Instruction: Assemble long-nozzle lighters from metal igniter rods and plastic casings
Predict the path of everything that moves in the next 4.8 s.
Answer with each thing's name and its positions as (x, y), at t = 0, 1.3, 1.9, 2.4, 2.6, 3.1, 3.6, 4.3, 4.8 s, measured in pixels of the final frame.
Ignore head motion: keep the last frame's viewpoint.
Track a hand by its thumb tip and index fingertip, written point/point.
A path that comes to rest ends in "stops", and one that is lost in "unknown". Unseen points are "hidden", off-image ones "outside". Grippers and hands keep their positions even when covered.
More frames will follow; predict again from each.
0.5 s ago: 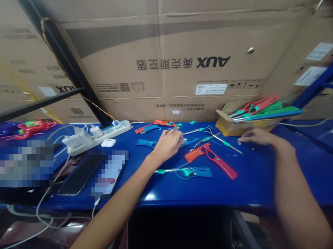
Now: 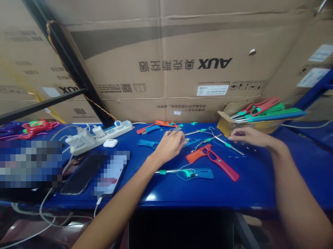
small clear lighter fuel tank: (186, 140) (191, 140) (193, 141) (194, 141) (195, 140) (197, 140) (194, 134) (195, 140) (193, 175)
left hand: (185, 142)/(183, 141) (192, 142)/(191, 140) (193, 143)/(193, 142) (192, 141)/(194, 139) (194, 140)/(195, 136) (193, 139)/(197, 133) (193, 138)/(194, 130) (199, 147)/(191, 124) (188, 170)/(188, 172)

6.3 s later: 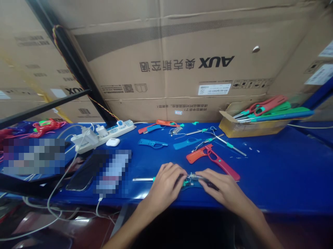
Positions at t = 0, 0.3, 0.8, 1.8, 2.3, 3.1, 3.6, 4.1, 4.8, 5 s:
blue lighter casing half (inner side up): (195, 183) (195, 183) (195, 186) (195, 189) (196, 189) (197, 191) (197, 187) (195, 184) stops
metal igniter rod with green collar: (153, 179) (153, 179) (153, 179) (153, 179) (153, 179) (153, 179) (149, 178) (151, 172) (154, 174) (151, 176)
small dark-handled screwdriver: (211, 185) (210, 186) hidden hidden hidden hidden hidden (208, 176) stops
left hand: (185, 176)/(187, 179) (186, 176)/(188, 180) (187, 178)/(188, 181) (188, 180)/(190, 182) (187, 179)/(190, 182) (190, 182)/(192, 176) (184, 195)/(184, 182) (182, 190)/(185, 179) (181, 188)/(191, 181) (181, 191)/(187, 175)

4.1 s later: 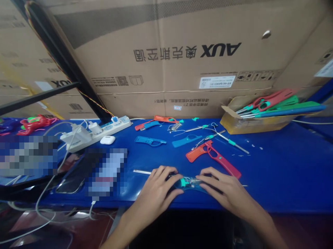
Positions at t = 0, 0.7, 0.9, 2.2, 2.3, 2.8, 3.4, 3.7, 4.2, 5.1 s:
blue lighter casing half (inner side up): (195, 185) (194, 184) (193, 183) (195, 178) (195, 179) (203, 179) hidden hidden hidden hidden
metal igniter rod with green collar: (148, 173) (151, 174) (149, 177) (159, 171) (159, 171) (154, 171) (141, 170) stops
blue lighter casing half (outer side up): (150, 141) (150, 141) (150, 141) (157, 141) (158, 141) (199, 173) (194, 177) (192, 177) (191, 177) (190, 175)
small dark-handled screwdriver: (209, 176) (208, 180) (208, 178) hidden hidden hidden (219, 187) (218, 187) (217, 187) hidden
left hand: (182, 191)/(184, 179) (180, 189)/(191, 181) (181, 192)/(187, 175) (156, 145)/(161, 137) (156, 144)/(162, 137) (200, 178)/(198, 160) (174, 173)/(178, 169) (173, 172)/(175, 170) stops
right hand: (204, 186)/(195, 179) (201, 189)/(191, 180) (202, 188)/(192, 179) (205, 183)/(196, 175) (204, 183)/(197, 176) (211, 183)/(215, 164) (203, 181)/(198, 170) (202, 183)/(198, 170) (202, 183)/(196, 171) (204, 180)/(196, 168)

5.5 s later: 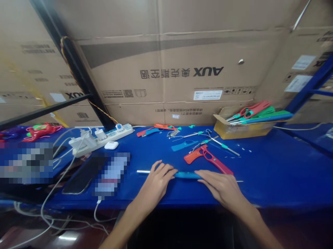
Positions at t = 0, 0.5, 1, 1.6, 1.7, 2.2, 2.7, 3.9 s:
metal igniter rod with green collar: (145, 172) (159, 174) (162, 176) (170, 177) (171, 177) (140, 174) (144, 170) (146, 170)
left hand: (173, 175)/(180, 172) (163, 178)/(165, 170) (167, 178)/(167, 174) (173, 178)/(175, 176) (174, 178)/(177, 177) (172, 176)/(173, 171) (172, 175)/(174, 173) (173, 179)/(177, 169)
right hand: (201, 179)/(195, 172) (203, 178)/(195, 171) (203, 181)/(196, 174) (205, 181)/(197, 175) (206, 181)/(198, 174) (207, 176)/(203, 165) (232, 155)/(230, 155) (212, 174)/(210, 175)

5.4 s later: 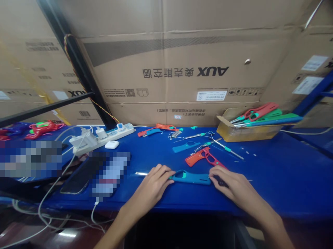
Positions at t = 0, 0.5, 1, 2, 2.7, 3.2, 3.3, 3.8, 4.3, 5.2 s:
small dark-handled screwdriver: (221, 181) (224, 180) (240, 167) (229, 164) (216, 159) (222, 161) (223, 161) (218, 159) stops
right hand: (213, 179)/(210, 179) (215, 178)/(211, 178) (234, 163)/(234, 158) (222, 162)/(222, 157) (218, 160)/(216, 150) (217, 162)/(217, 152) (219, 161)/(218, 151) (222, 161)/(218, 151) stops

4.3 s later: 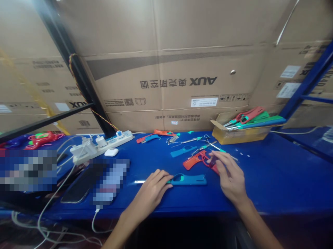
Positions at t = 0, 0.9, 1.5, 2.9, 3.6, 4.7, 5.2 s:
small dark-handled screwdriver: (213, 160) (212, 160) (211, 160) (213, 161) (209, 172) (213, 165) (215, 165)
right hand: (216, 163)/(211, 152) (216, 162)/(211, 152) (213, 163)/(211, 153) (213, 164)/(209, 155) (208, 173)/(202, 165) (214, 165)/(209, 157) (217, 166)/(213, 153)

